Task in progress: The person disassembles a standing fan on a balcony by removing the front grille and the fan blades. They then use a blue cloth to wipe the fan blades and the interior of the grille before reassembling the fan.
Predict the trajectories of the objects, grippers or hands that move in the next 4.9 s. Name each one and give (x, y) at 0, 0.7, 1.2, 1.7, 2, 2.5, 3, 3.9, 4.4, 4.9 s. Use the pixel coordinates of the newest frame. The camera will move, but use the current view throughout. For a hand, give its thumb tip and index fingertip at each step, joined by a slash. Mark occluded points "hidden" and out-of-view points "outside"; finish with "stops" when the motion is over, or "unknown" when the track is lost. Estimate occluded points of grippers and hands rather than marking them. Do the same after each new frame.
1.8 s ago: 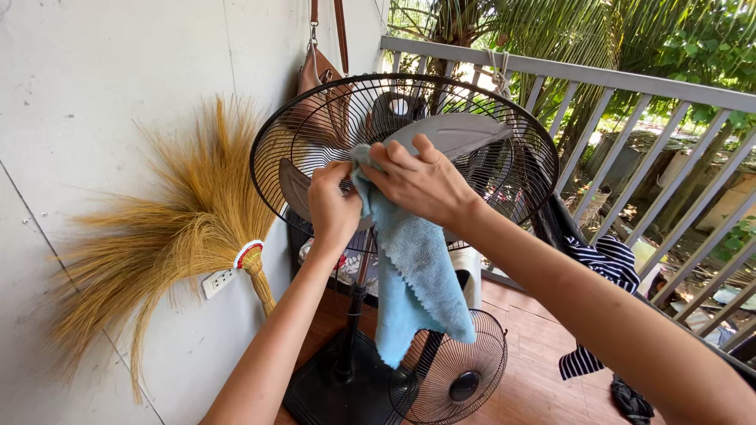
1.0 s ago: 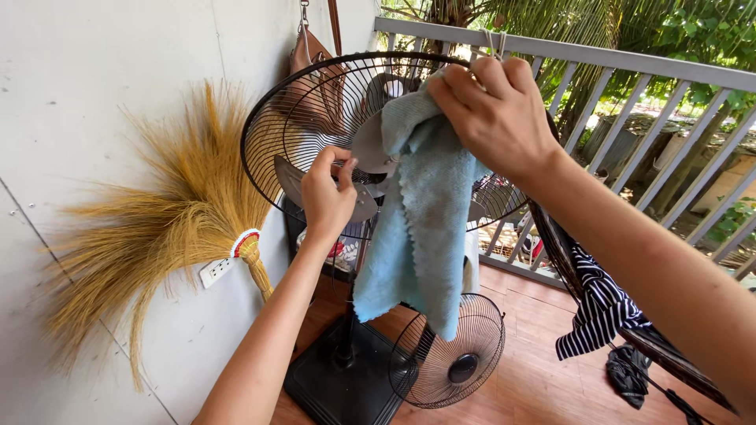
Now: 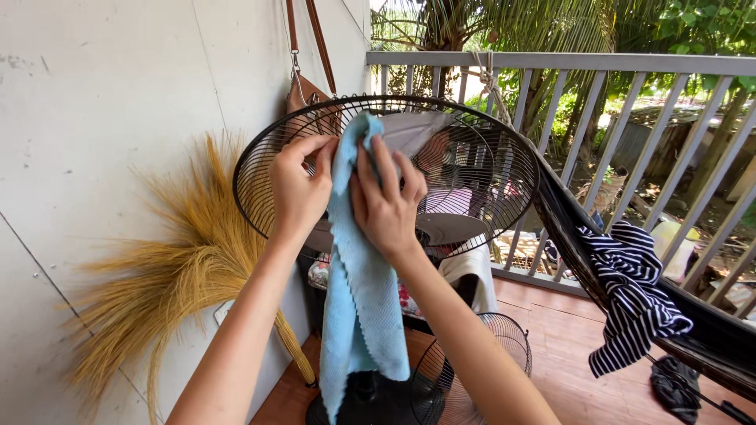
light blue cloth: (360, 272) (398, 278) (385, 279) (419, 267) (406, 318) (423, 198) (429, 254) (396, 253) (424, 289) (449, 299)
left hand: (330, 141)/(335, 136) (324, 148)/(325, 145) (324, 149)/(326, 151) (325, 151)/(325, 149) (326, 150)/(327, 147) (326, 163)/(324, 145) (311, 165)/(310, 163) (307, 164)/(306, 164) (305, 165)/(306, 167) (299, 168)/(298, 168)
right hand: (363, 175)/(363, 149) (390, 222)/(375, 198) (396, 190)/(394, 154) (443, 218)/(438, 185) (441, 220)/(423, 196) (353, 156)/(337, 128) (424, 141)/(416, 112) (401, 183)/(401, 162) (395, 212)/(396, 208) (425, 214)/(425, 202)

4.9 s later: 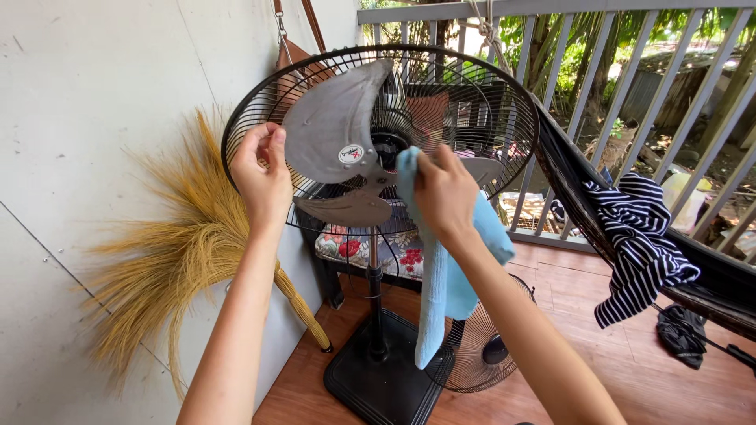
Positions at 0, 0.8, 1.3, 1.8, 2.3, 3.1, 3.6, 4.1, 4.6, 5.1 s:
light blue cloth: (446, 254) (379, 220) (366, 220) (380, 234) (368, 208) (371, 231) (374, 223) (378, 242) (375, 273) (375, 269)
left hand: (282, 127)/(281, 129) (285, 128)/(285, 127) (292, 120)/(293, 120) (295, 120)/(298, 113) (299, 115)/(301, 106) (301, 117)/(304, 105) (293, 119)/(296, 110) (290, 123)/(290, 117) (291, 121)/(291, 119) (296, 116)/(296, 110)
right hand: (418, 170)/(417, 157) (370, 116)/(362, 94) (378, 139)/(376, 113) (330, 140)/(322, 107) (382, 106)/(374, 64) (346, 124)/(334, 87) (394, 101)/(397, 59) (364, 165)/(339, 134) (345, 198)/(314, 175) (348, 201)/(322, 180)

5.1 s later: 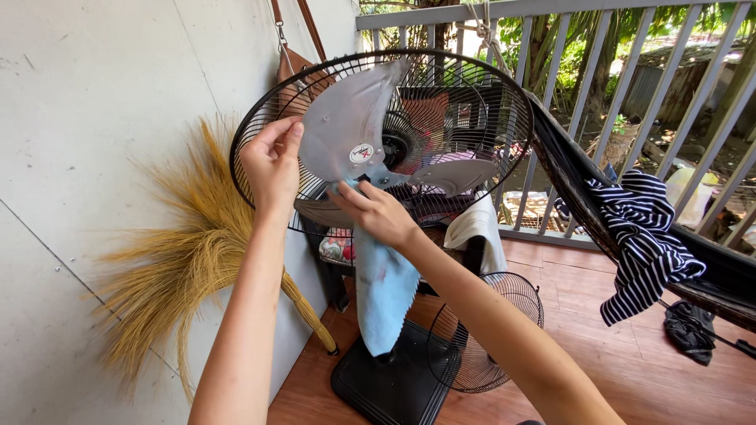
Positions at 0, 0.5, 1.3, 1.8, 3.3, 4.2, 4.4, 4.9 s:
light blue cloth: (383, 272) (364, 247) (362, 268) (350, 267) (365, 266) (335, 233) (349, 271) (338, 255)
gray three-blade fan propeller: (382, 178) (379, 184) (379, 185) (380, 184) (377, 178) (373, 179) (374, 182) (370, 189)
left hand: (302, 125)/(302, 119) (302, 130)/(302, 120) (293, 131)/(293, 127) (297, 130)/(294, 127) (282, 137)/(285, 122) (279, 146)/(281, 126) stops
right hand: (355, 206)/(328, 186) (346, 139)/(331, 104) (325, 192)/(304, 163) (332, 185)/(314, 157) (323, 170)/(311, 150) (317, 134)/(312, 113) (315, 181)/(303, 162) (316, 136)/(309, 112)

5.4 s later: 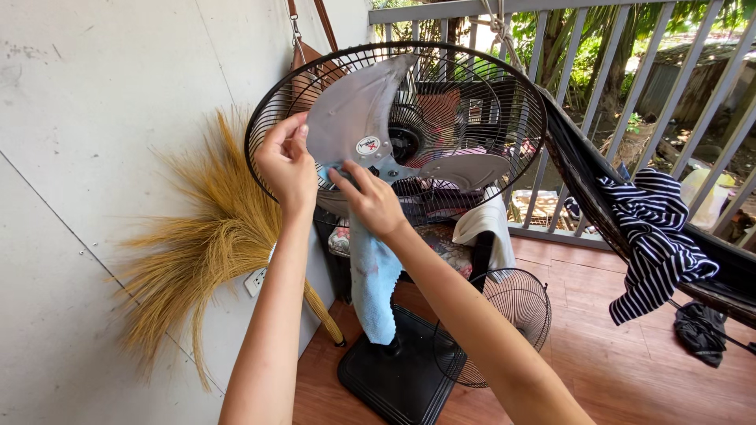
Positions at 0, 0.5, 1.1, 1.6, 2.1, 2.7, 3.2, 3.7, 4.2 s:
light blue cloth: (374, 260) (399, 236) (396, 217) (391, 258) (392, 273) (388, 271) (390, 267) (387, 302) (387, 213)
left hand: (301, 128)/(304, 114) (302, 125)/(304, 116) (302, 127)/(303, 117) (305, 126)/(307, 115) (308, 121)/(311, 109) (302, 121)/(304, 110) (297, 126)/(298, 115) (293, 151)/(273, 127) (305, 146)/(301, 132)
right hand: (353, 191)/(333, 169) (393, 143)/(388, 126) (397, 154)/(388, 142) (377, 162)/(371, 147) (374, 196)/(360, 177) (383, 192)/(371, 174) (377, 197)/(370, 185) (402, 198)/(398, 187) (365, 90)/(364, 67)

